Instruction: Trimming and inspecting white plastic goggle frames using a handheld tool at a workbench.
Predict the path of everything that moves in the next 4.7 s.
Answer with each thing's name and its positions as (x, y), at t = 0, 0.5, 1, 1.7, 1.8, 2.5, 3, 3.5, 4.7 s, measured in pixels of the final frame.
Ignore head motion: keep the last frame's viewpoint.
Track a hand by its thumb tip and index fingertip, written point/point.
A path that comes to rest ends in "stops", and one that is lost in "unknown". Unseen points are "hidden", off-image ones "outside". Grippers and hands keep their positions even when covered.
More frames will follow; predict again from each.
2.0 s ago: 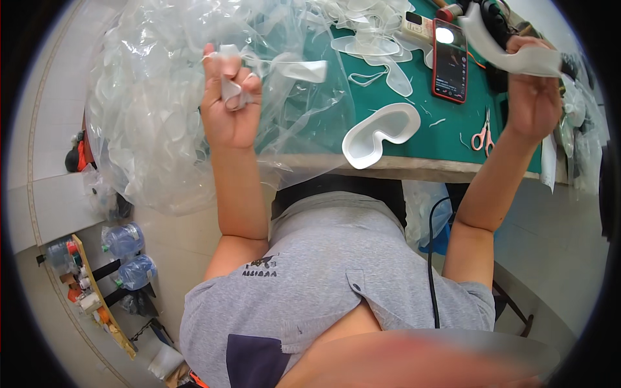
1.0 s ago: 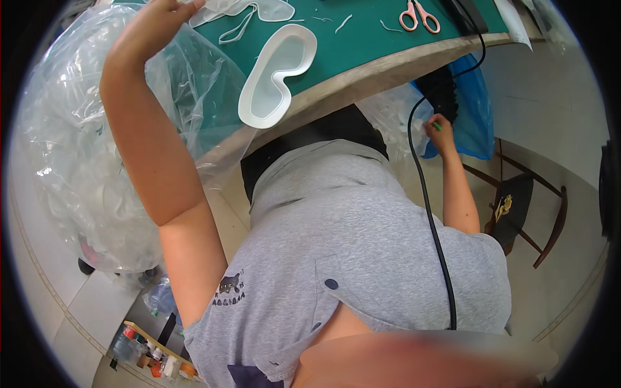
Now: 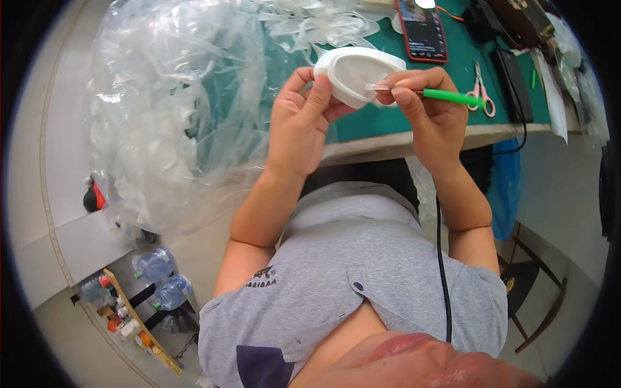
white goggle frame: (357, 76) (325, 75) (298, 75) (338, 73) (334, 85) (313, 90) (312, 99) (322, 80) (289, 79)
green-handled trimming tool: (446, 96) (387, 91) (470, 31) outside outside (354, 95) (349, 68) (356, 53) (384, 89)
left hand: (324, 73)/(335, 73) (295, 81)/(304, 67) (275, 89)/(268, 71) (294, 74)/(322, 69) (282, 77)/(309, 64) (280, 89)/(278, 68) (295, 102)/(268, 68) (263, 81)/(289, 71) (253, 94)/(251, 71)
right hand: (400, 93)/(402, 84) (332, 88)/(337, 76) (424, 6)/(426, 3) outside outside (309, 88)/(320, 74) (301, 83)/(322, 66) (308, 54)/(330, 45) (323, 88)/(317, 84)

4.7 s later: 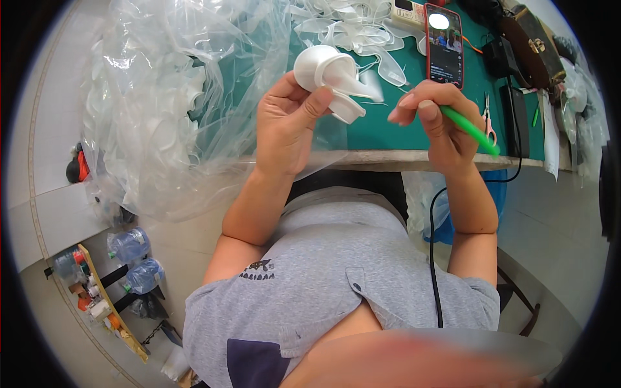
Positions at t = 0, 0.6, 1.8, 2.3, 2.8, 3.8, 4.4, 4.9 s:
white goggle frame: (333, 81) (374, 96) (361, 142) (387, 147) (478, 167) (458, 201) hidden hidden
green-handled trimming tool: (466, 127) (424, 92) (398, 65) (474, 115) (529, 204) (463, 208) (452, 217) (507, 298)
stack of white goggle frames: hidden hidden hidden hidden hidden (240, 71) (166, 75) (90, 222)
left hand: (328, 90)/(326, 66) (360, 99)/(361, 70) (343, 155)/(379, 124) (340, 138)/(375, 120) (329, 130)/(335, 111) (247, 77)/(224, 72) (161, 68)/(129, 73) (64, 223)/(68, 205)
right hand: (410, 108)/(405, 102) (395, 69)/(392, 60) (385, 41)/(361, 74) (444, 89)/(435, 108) (517, 186)/(521, 180) (455, 206)/(462, 206) (446, 213)/(450, 215) (511, 278)/(510, 286)

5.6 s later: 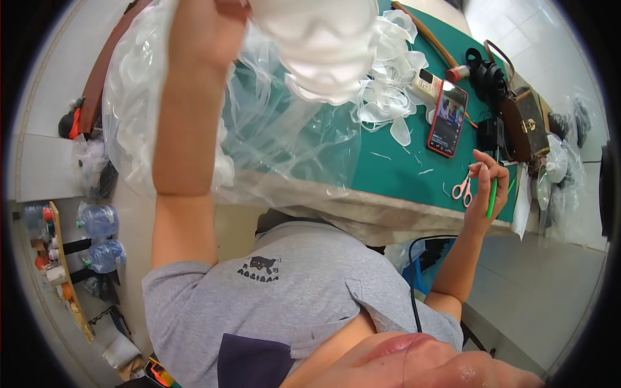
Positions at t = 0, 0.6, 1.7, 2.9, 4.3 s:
green-handled trimming tool: (492, 196) (390, 68) (439, 40) (389, 45) (392, 81)
stack of white goggle frames: (322, 47) (329, 73) (335, 71) (332, 86) (341, 95)
left hand: outside (301, 62)/(322, 61) (305, 85)/(317, 73) (313, 80)/(338, 91) (313, 83)/(337, 89)
right hand: (484, 166)/(483, 173) (359, 67)/(357, 65) (416, 24)/(416, 22) (358, 45)/(353, 45) (377, 71)/(368, 60)

